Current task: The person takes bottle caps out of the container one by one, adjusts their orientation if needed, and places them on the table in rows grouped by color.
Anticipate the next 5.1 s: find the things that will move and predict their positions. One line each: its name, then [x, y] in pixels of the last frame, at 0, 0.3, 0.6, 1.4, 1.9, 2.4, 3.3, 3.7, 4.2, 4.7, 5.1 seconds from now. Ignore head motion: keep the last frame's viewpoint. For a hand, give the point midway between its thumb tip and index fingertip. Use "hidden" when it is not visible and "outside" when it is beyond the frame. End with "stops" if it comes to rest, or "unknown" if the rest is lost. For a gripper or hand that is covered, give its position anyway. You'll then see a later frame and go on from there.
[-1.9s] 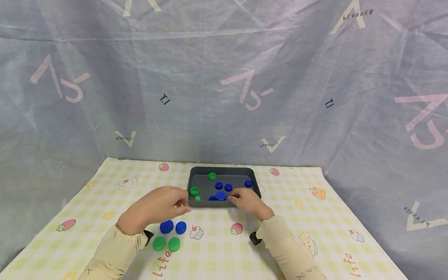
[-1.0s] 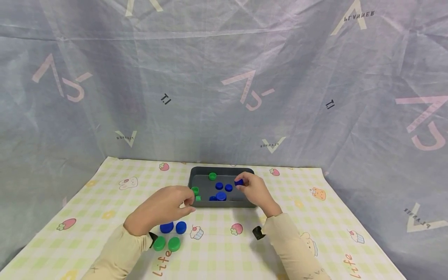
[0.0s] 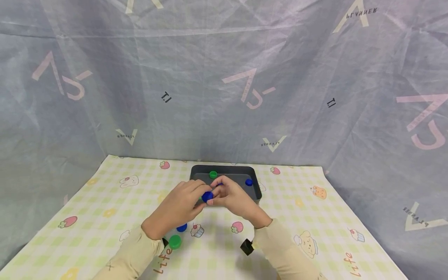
small blue bottle cap: [208, 197] [204, 202] [202, 208] [196, 226] stops
left hand: [210, 198] [207, 204] [204, 212] [197, 230] [197, 229] [199, 220] [193, 203] [188, 200] stops
right hand: [209, 195] [210, 195] [215, 187] [216, 191] [215, 193] [214, 196] [215, 191] [224, 185] [237, 183] [227, 187] [227, 189]

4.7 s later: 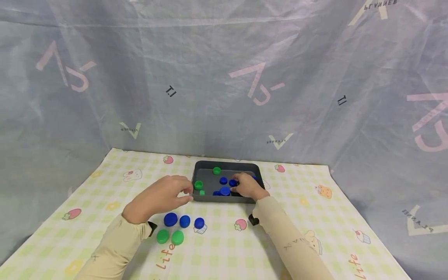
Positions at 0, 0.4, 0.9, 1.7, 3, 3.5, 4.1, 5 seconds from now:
small blue bottle cap: [232, 183] [235, 184] [241, 181] [236, 182] [241, 179] stops
large blue bottle cap: [225, 191] [225, 191] [225, 191] [225, 191] [221, 193] [227, 197] [234, 194] [244, 190]
left hand: [192, 200] [192, 201] [193, 203] [198, 208] [204, 203] stops
right hand: [231, 185] [231, 187] [237, 182] [236, 183] [218, 194] [222, 198] [231, 194] [243, 186]

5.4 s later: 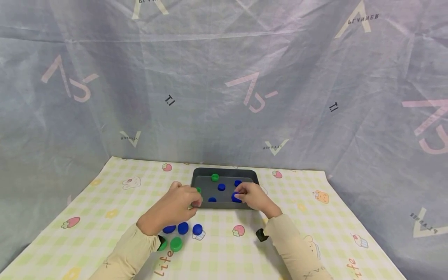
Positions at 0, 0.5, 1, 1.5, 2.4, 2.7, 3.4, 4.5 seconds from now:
large blue bottle cap: [237, 198] [232, 190] [219, 199] [219, 206] [213, 228] stops
left hand: [197, 209] [212, 202] [220, 202] [222, 206] [214, 232] [213, 232] [213, 224] [197, 199]
right hand: [236, 195] [233, 188] [222, 196] [221, 202] [223, 204] [222, 205] [222, 205] [212, 217]

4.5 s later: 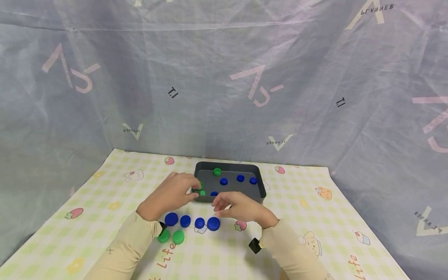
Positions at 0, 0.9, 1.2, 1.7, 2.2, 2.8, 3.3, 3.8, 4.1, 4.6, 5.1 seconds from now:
green bottle cap: [202, 185] [202, 185] hidden hidden hidden [205, 182] [203, 166] [208, 186] [210, 192] [209, 194] [209, 198]
left hand: [200, 194] [209, 192] [210, 190] [204, 181] [204, 186] [205, 181] [207, 169] [213, 188] [216, 195] [214, 199] [204, 191]
right hand: [215, 212] [208, 218] [208, 218] [209, 218] [209, 218] [210, 217] [217, 191] [217, 185] [215, 191] [213, 194] [209, 202]

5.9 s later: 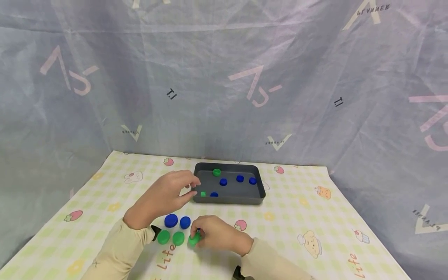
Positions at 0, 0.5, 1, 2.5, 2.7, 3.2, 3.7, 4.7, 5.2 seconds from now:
green bottle cap: [217, 172] [217, 172] [217, 172] [217, 172] [221, 175] hidden hidden [208, 179] [215, 190]
left hand: [198, 191] [199, 193] [198, 193] [218, 172] [218, 176] [215, 180] [215, 177] [205, 180] [213, 190]
right hand: [195, 244] [195, 247] [196, 242] [214, 221] [215, 221] [214, 219] [216, 213] [220, 193] [213, 194]

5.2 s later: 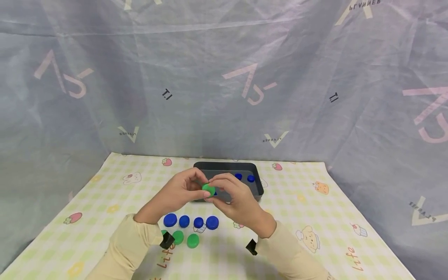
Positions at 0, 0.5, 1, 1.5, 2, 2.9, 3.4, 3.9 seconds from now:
green bottle cap: [209, 190] [208, 193] [209, 228] [209, 240] stops
left hand: [209, 189] [205, 184] [198, 182] [198, 184] [198, 185] [212, 181] [205, 189] [203, 192]
right hand: [209, 194] [208, 198] [209, 231] [210, 243] [212, 243] [218, 226] stops

